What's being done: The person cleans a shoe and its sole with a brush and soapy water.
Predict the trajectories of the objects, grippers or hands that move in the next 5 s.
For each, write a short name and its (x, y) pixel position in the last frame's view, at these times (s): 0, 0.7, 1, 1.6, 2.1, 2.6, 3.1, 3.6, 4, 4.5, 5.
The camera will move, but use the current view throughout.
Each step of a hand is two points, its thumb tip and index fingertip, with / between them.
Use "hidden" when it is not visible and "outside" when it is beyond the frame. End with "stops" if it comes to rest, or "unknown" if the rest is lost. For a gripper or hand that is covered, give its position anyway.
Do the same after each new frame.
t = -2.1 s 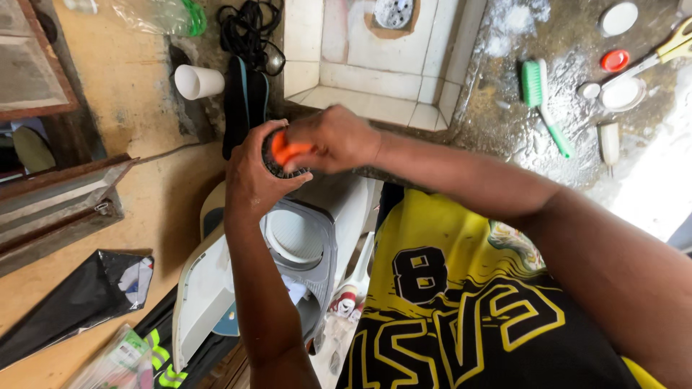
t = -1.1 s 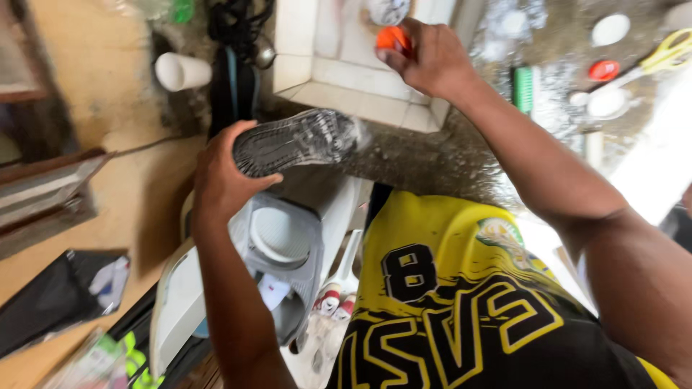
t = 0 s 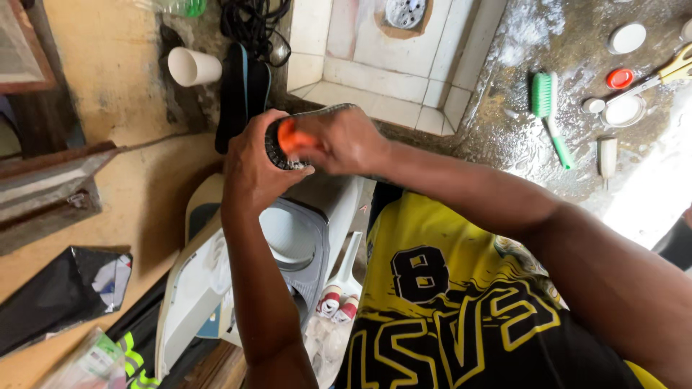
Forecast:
sneaker with black treaded sole: (283, 143) (286, 144) (286, 143) (304, 140) (306, 148) (307, 132) (308, 138) (308, 123) (295, 143) (310, 120) (307, 139)
orange scrub brush: (295, 137) (279, 111) (263, 111) (319, 114) (310, 115) (332, 153) (330, 95) (301, 155) (317, 123) (292, 155) (279, 95)
left hand: (310, 170)/(281, 112) (306, 162)/(267, 112) (311, 157)/(286, 119) (318, 169)/(289, 106) (314, 174)/(283, 110) (307, 168)/(275, 113) (306, 170)/(274, 115) (305, 165)/(271, 107) (309, 169)/(273, 114) (304, 161)/(277, 105) (315, 158)/(278, 111)
right hand: (293, 146)/(294, 130) (286, 141)/(284, 126) (276, 136)/(282, 108) (310, 133)/(307, 114) (300, 130)/(304, 110) (322, 166)/(318, 148) (321, 115)/(324, 108) (297, 161)/(297, 147) (297, 145)/(296, 127) (293, 168)/(291, 152) (276, 127)/(277, 114)

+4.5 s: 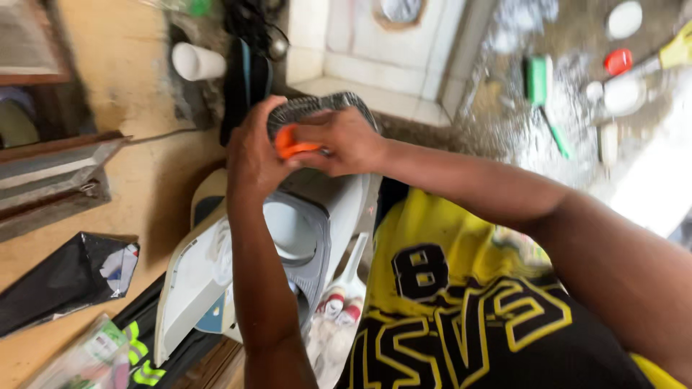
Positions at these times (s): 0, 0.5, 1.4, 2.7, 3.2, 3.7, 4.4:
sneaker with black treaded sole: (314, 110) (311, 129) (302, 141) (308, 159) (319, 158) (318, 160) (331, 142)
orange scrub brush: (295, 144) (283, 86) (320, 123) (329, 136) (348, 154) (431, 96) (561, 6)
left hand: (308, 151)/(281, 96) (319, 148)/(282, 102) (319, 168)/(286, 112) (320, 191)/(279, 154) (318, 192)/(276, 160) (324, 195)/(276, 160) (330, 180)/(287, 142)
right hand: (297, 157)/(295, 141) (280, 116)/(281, 104) (303, 142)/(305, 123) (326, 150)/(332, 138) (349, 161)/(348, 142) unknown

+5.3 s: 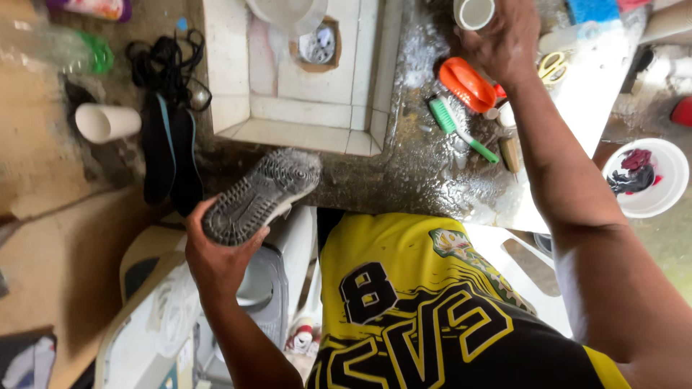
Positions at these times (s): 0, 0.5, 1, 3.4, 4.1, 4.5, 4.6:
sneaker with black treaded sole: (262, 196) (259, 195) (260, 200) (266, 205) (265, 219) (269, 200) (278, 202)
orange scrub brush: (467, 84) (467, 84) (467, 84) hidden (284, 171) (316, 173) (328, 154)
white plastic bottle: (478, 13) (445, 36) (436, 38) (490, 2) hidden hidden hidden
left hand: (265, 228)/(215, 199) (266, 225)/(213, 197) (267, 229)/(214, 200) (270, 241)/(219, 206) (277, 237)/(226, 211) (279, 237)/(228, 210) (282, 238)/(231, 209)
right hand: (471, 32)/outside (456, 45)/(456, 8) (453, 46)/(443, 9) (277, 66)/(288, 43) (284, 184)/(296, 161) (309, 187)/(317, 158) (311, 168)/(328, 146)

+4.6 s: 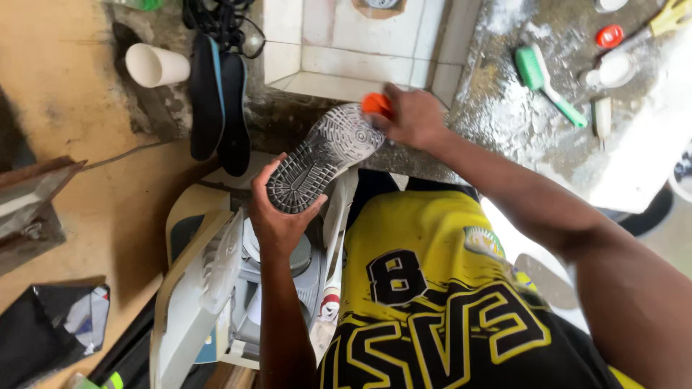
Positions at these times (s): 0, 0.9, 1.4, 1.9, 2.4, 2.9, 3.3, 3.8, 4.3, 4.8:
orange scrub brush: (376, 106) (395, 103) (376, 104) (374, 117) (382, 96) (373, 114) (346, 141) (379, 130) (355, 114) (388, 97)
left hand: (323, 194)/(274, 159) (321, 193)/(276, 154) (331, 196)/(285, 164) (341, 192)/(295, 159) (342, 195)/(292, 167) (333, 197)/(285, 169) (330, 194)/(280, 167) (332, 195)/(285, 164) (329, 190)/(283, 155) (325, 196)/(279, 165)
right hand: (357, 121)/(376, 98) (373, 120)/(386, 106) (365, 108)/(373, 82) (363, 130)/(359, 99) (370, 121)/(368, 93) (370, 128)/(369, 100) (349, 157)/(345, 128) (366, 137)/(358, 113) (358, 138)/(352, 116) (372, 108)/(380, 87)

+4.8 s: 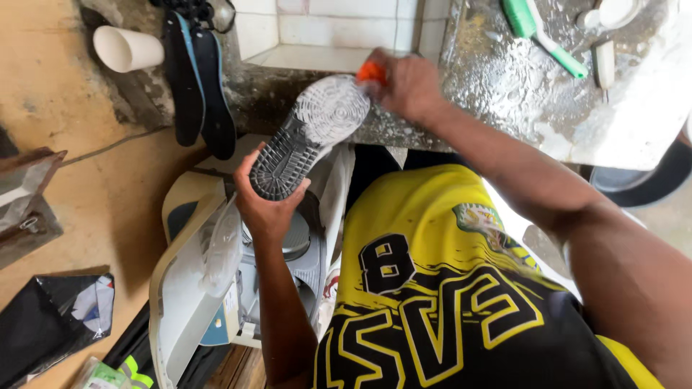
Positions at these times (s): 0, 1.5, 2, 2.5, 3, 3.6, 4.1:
sneaker with black treaded sole: (307, 136) (312, 141) (319, 144) (308, 145) (311, 139) (300, 154) (308, 149)
orange scrub brush: (371, 73) (314, 120) (390, 43) hidden hidden (312, 125) (337, 77)
left hand: (308, 183)/(257, 153) (326, 183)/(273, 166) (324, 188)/(271, 167) (313, 188)/(260, 162) (315, 183)/(262, 152) (311, 188)/(260, 163) (314, 188)/(261, 163)
right hand: (354, 86)/(362, 62) (321, 119)/(327, 97) (389, 51)/(402, 50) unknown

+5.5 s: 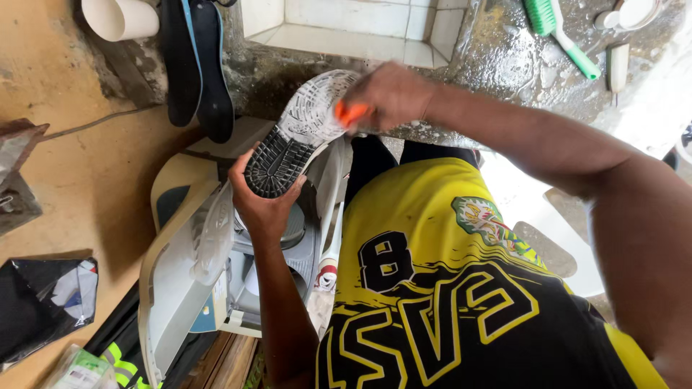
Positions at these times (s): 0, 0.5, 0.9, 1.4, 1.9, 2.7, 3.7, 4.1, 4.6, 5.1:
sneaker with black treaded sole: (299, 132) (303, 137) (307, 125) (311, 126) (313, 126) (315, 126) stops
orange scrub brush: (350, 112) (385, 106) (440, 85) (460, 88) stops
wooden-handled awl: (619, 68) (619, 68) (619, 68) (610, 46) (456, 91) (383, 101) (381, 101) (386, 90) (379, 98) (389, 102)
left hand: (304, 178)/(253, 151) (303, 179)/(253, 154) (306, 174)/(255, 147) (306, 173)/(257, 139) (306, 175)/(257, 137) (311, 174)/(260, 138) (312, 174)/(261, 137) (314, 173)/(264, 137) stops
right hand: (352, 127)/(343, 111) (383, 118)/(385, 102) (426, 100)/(438, 76) (604, 65)/(632, 53) (446, 97)/(444, 83) (385, 125)/(370, 111) (387, 124)/(373, 110) (381, 111)/(374, 95) (376, 118)/(372, 101) (382, 114)/(375, 105)

